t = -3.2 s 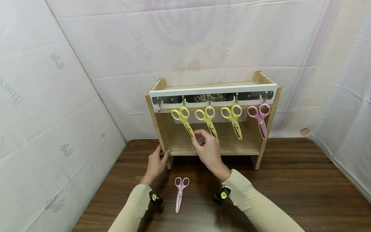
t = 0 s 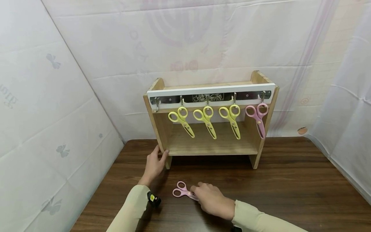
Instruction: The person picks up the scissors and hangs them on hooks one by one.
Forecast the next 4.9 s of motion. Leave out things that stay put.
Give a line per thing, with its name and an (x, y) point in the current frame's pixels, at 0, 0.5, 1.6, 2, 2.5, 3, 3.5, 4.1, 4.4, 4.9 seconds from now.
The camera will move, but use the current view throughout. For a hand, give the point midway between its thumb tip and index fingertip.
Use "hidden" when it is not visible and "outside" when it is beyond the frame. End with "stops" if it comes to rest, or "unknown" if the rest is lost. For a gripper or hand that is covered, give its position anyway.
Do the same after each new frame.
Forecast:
pink scissors: (188, 193) (189, 193) (189, 194) (187, 181) (180, 153) (167, 130) (161, 125) stops
right hand: (191, 198) (193, 197) (196, 200) (194, 187) (186, 161) (171, 142) (164, 138) stops

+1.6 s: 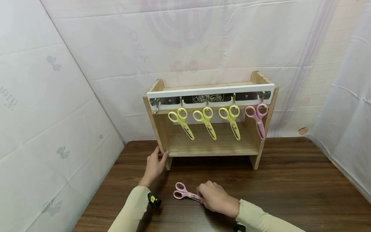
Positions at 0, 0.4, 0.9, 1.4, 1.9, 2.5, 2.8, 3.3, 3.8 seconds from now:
pink scissors: (189, 195) (187, 182) (180, 154) (166, 131) (161, 126) stops
right hand: (196, 201) (194, 188) (186, 162) (171, 143) (164, 139) stops

